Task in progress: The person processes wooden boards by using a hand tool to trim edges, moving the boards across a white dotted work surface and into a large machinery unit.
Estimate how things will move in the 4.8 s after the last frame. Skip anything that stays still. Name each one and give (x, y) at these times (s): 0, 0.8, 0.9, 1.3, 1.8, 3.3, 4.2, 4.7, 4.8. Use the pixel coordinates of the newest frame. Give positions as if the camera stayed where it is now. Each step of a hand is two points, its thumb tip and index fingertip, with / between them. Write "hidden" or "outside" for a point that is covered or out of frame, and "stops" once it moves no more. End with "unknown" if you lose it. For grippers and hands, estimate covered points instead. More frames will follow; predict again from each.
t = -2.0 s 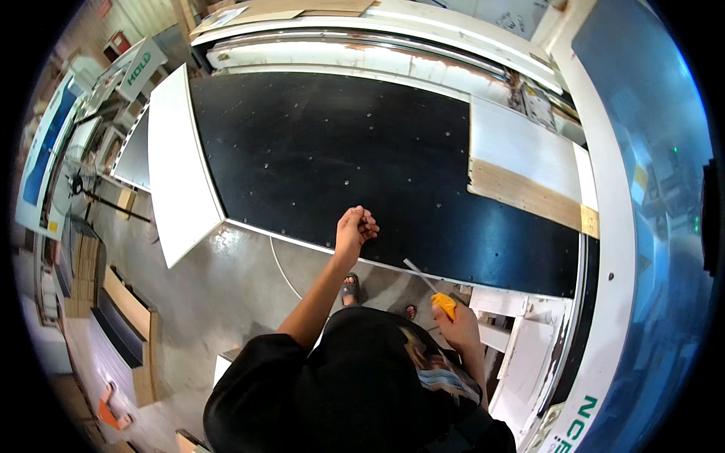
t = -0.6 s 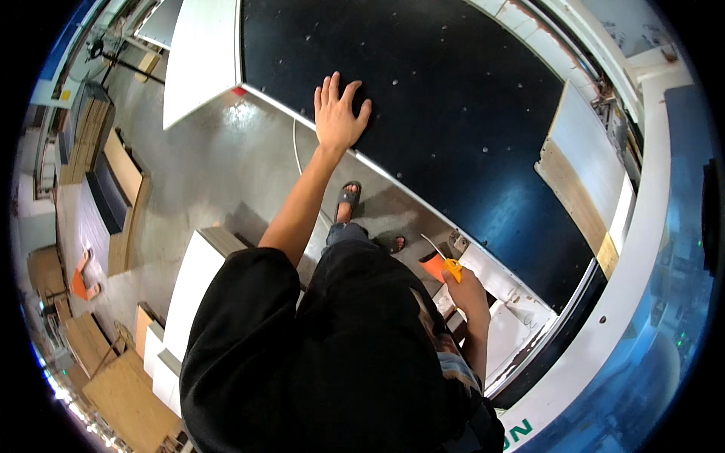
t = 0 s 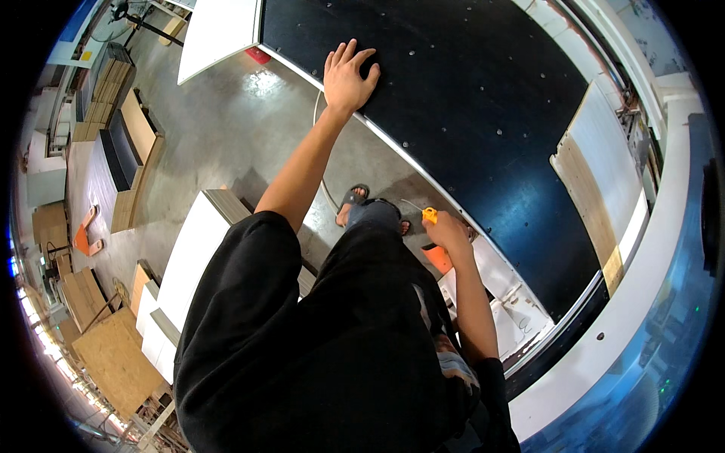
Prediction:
orange air blow gun: (429, 215) (401, 213) (404, 208) (428, 206) (431, 210) (435, 270) (458, 294) (521, 365) (515, 371)
left hand: (376, 65)/(372, 49) (378, 66)/(375, 50) (379, 65)/(376, 49) (376, 67)/(372, 51) (372, 68)/(369, 53) (370, 65)/(369, 49) (371, 77)/(369, 56) (370, 96)/(370, 72) (371, 96)/(371, 72)
right hand: (424, 222)/(438, 221) (402, 220)/(416, 217) (404, 215)/(418, 212) (424, 212)/(437, 213) (426, 213)/(438, 215) (426, 272)/(431, 283) (449, 294)/(447, 304) (518, 356)/(519, 357) (512, 361)/(513, 365)

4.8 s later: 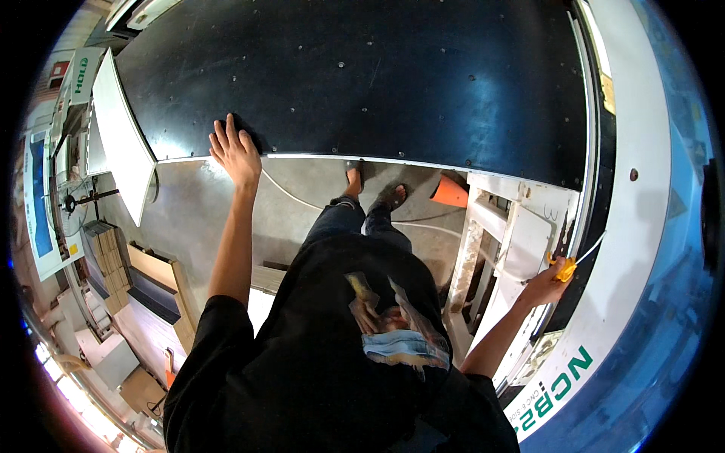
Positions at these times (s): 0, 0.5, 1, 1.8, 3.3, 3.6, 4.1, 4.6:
orange air blow gun: (565, 270) (550, 269) (549, 270) hidden hidden hidden hidden hidden
left hand: (241, 132)/(229, 116) (247, 131)/(232, 115) (268, 156)/(252, 132) (219, 275)/(222, 272) (146, 275)/(150, 273) (138, 279)/(141, 277) (142, 278)/(144, 276) (104, 261)/(106, 259)
right hand: (559, 258)/(565, 261) (546, 257)/(549, 267) (509, 229)/(531, 234) (146, 212)/(142, 211) (157, 221)/(160, 220) (134, 221)/(138, 218) (109, 225)/(111, 225) (113, 222)/(114, 223)

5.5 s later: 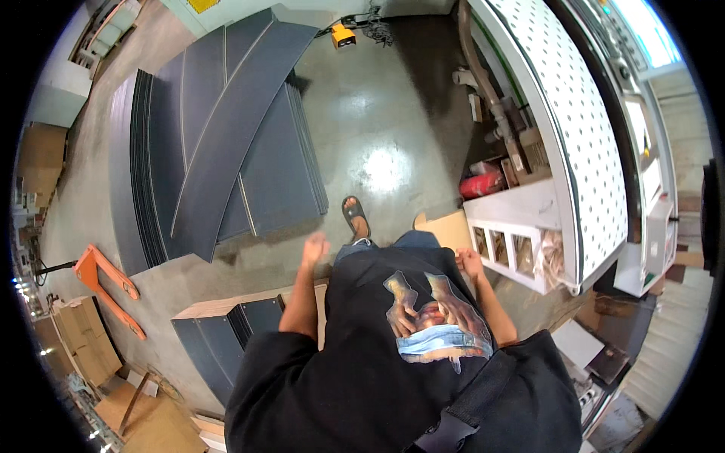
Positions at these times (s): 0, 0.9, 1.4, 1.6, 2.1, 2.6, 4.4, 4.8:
black air blow gun with coiled hose: hidden hidden hidden outside hidden hidden (326, 51) (321, 29)
left hand: (323, 233)/(326, 237) (344, 141)/(341, 146) (332, 24)/(333, 25) outside outside outside (347, 20)/(336, 25) (341, 7)/(328, 10)
right hand: (460, 248)/(456, 251) (484, 49)/(480, 47) (493, 13)/(493, 13) (502, 19)/(502, 24) (500, 17)/(500, 22) (500, 16)/(500, 20) stops

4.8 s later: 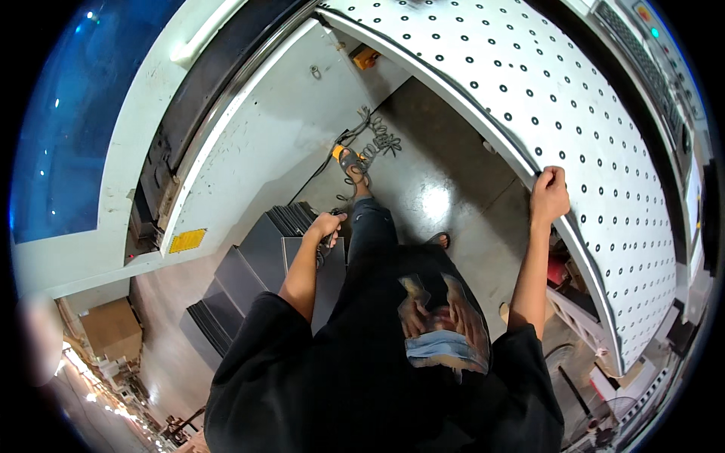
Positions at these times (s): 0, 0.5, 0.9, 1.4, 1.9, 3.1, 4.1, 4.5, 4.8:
black air blow gun with coiled hose: (335, 222) (337, 214) (337, 213) (328, 223) (408, 235) (447, 252) (443, 248) (375, 132) (374, 144)
left hand: (346, 215)/(337, 230) (356, 215)/(344, 225) (358, 218)/(343, 227) (349, 225)/(336, 238) (417, 249)/(403, 255) (443, 271)/(440, 258) (443, 266)/(442, 255) (386, 140)/(379, 145) (386, 149)/(380, 150)
right hand: (551, 171)/(549, 171) (546, 168)/(543, 168) (545, 167)/(542, 167) (531, 180)/(527, 177) (464, 233)/(463, 246) (487, 242)/(482, 252) (493, 237)/(486, 248) (481, 265)/(475, 273) (467, 280)/(461, 285)

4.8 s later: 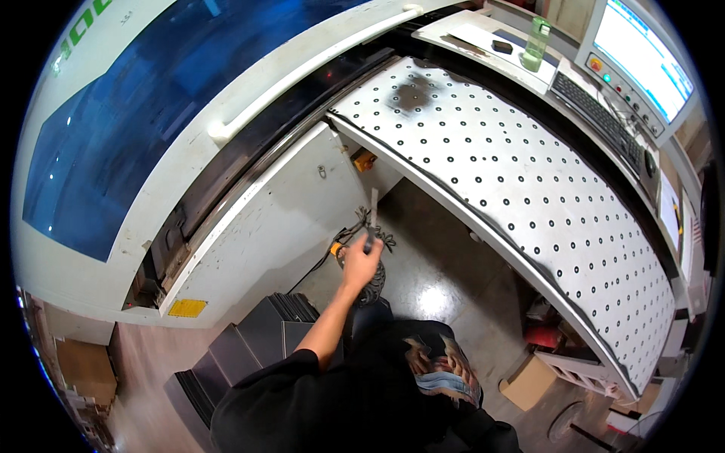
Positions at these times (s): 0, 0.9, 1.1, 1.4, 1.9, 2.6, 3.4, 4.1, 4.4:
black air blow gun with coiled hose: (369, 240) (407, 261) (428, 290) (444, 287) (444, 292) (457, 382) (470, 325) (383, 253) (341, 202)
left hand: (380, 241)/(375, 243) (418, 264)/(412, 270) (436, 295)/(426, 297) (452, 295)/(443, 293) (454, 297)/(445, 295) (486, 383)/(487, 361) (473, 330)/(470, 321) (394, 254)/(385, 257) (352, 200)/(349, 209)
right hand: (463, 360)/(457, 365) (458, 358)/(452, 365) (466, 348)/(460, 352) (473, 341)/(468, 344) (471, 354)/(466, 358) (476, 345)/(470, 348) (473, 347)/(467, 349) (488, 276)/(480, 282) (509, 214)/(506, 220)

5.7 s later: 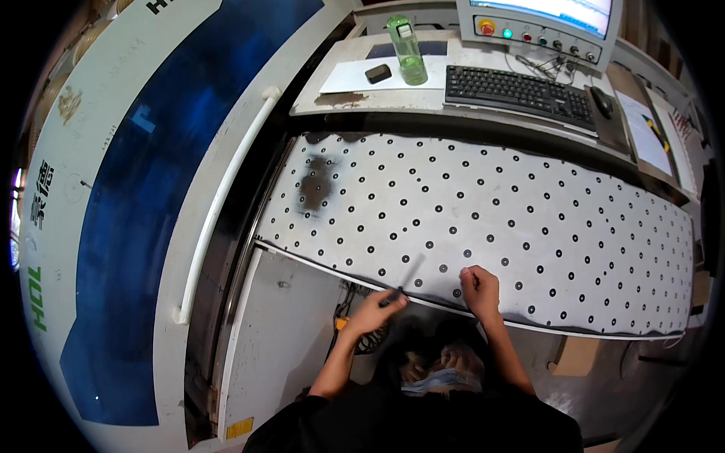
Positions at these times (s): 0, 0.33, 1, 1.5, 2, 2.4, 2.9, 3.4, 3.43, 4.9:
black air blow gun with coiled hose: (392, 296) (278, 282) (348, 277) hidden hidden hidden (334, 325) (347, 328) (347, 331) (466, 340)
left hand: (404, 300)/(402, 298) (288, 275)/(293, 282) (360, 277)/(358, 281) (354, 346)/(356, 343) (343, 345)/(345, 343) (318, 359)/(322, 358) (333, 335)/(335, 334) (343, 342)/(340, 334) (346, 343)/(344, 336) (476, 356)/(456, 347)
right hand: (465, 270)/(466, 278) (463, 272)/(463, 280) (450, 302)/(451, 301) (450, 405)/(449, 399) (437, 403)/(436, 398) (427, 411)/(422, 411) (458, 418)/(463, 419) (477, 371)/(477, 369) (478, 369)/(478, 368) (507, 283)/(508, 280)

